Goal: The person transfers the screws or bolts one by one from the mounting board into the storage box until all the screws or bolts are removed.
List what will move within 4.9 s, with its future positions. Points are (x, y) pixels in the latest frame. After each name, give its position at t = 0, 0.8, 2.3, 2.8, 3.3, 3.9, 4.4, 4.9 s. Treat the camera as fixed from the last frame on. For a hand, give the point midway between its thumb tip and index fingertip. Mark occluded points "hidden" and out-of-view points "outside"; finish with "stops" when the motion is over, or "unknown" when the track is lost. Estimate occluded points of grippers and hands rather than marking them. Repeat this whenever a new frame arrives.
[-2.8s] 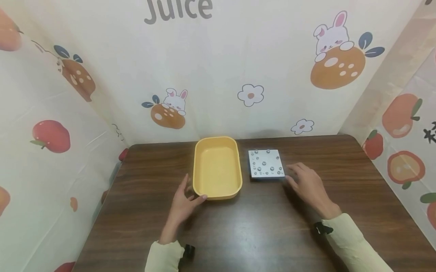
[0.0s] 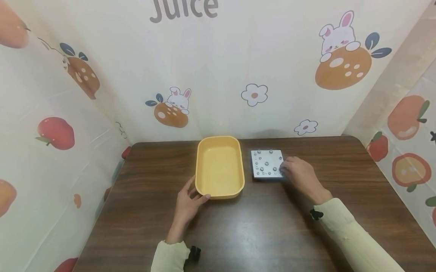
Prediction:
small metal screw: (283, 172) (282, 171) (283, 168) (282, 167) (277, 167) (272, 168) (265, 169) (258, 171)
right hand: (283, 170) (283, 169) (286, 168) (285, 168) (279, 169) (274, 170) (268, 170) (260, 172)

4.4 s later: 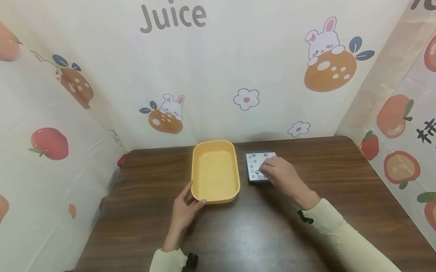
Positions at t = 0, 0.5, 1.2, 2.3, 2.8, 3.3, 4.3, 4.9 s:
small metal screw: (260, 172) (253, 174) (244, 176) (230, 181) (227, 183) (226, 183) stops
right hand: (262, 172) (254, 175) (245, 176) (232, 182) (229, 184) stops

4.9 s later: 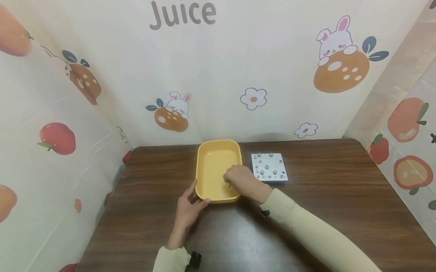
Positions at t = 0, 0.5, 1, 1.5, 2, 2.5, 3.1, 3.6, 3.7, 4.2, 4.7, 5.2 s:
small metal screw: (230, 185) (230, 187) (231, 189) hidden hidden hidden (236, 191) stops
right hand: (232, 184) (235, 185) (235, 185) (233, 185) (233, 185) (233, 183) (239, 175) (249, 171) (251, 171) (260, 171) (269, 173) (271, 174)

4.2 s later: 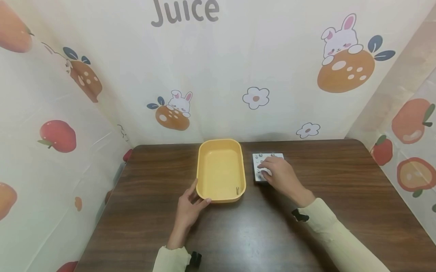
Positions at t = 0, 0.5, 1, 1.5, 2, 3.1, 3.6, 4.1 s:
right hand: (262, 172) (271, 173) (273, 175) (272, 178) stops

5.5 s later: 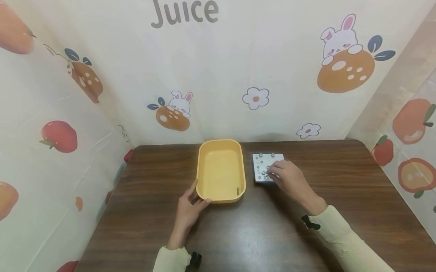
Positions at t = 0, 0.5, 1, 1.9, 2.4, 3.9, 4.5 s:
small metal screw: (268, 174) (264, 174) (261, 174) (257, 175) (252, 177) (242, 177) (241, 178)
right hand: (269, 176) (266, 176) (263, 177) (259, 177) (253, 176) (244, 178) (242, 179)

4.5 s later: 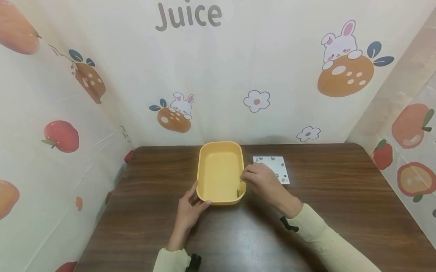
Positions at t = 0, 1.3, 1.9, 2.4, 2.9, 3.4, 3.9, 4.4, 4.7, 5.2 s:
small metal screw: (241, 180) (233, 180) (231, 181) (228, 181) (226, 181) (225, 184) (225, 187) (226, 189) (228, 190) (229, 192)
right hand: (242, 180) (234, 180) (232, 181) (228, 180) (225, 179) (225, 181) (229, 184) stops

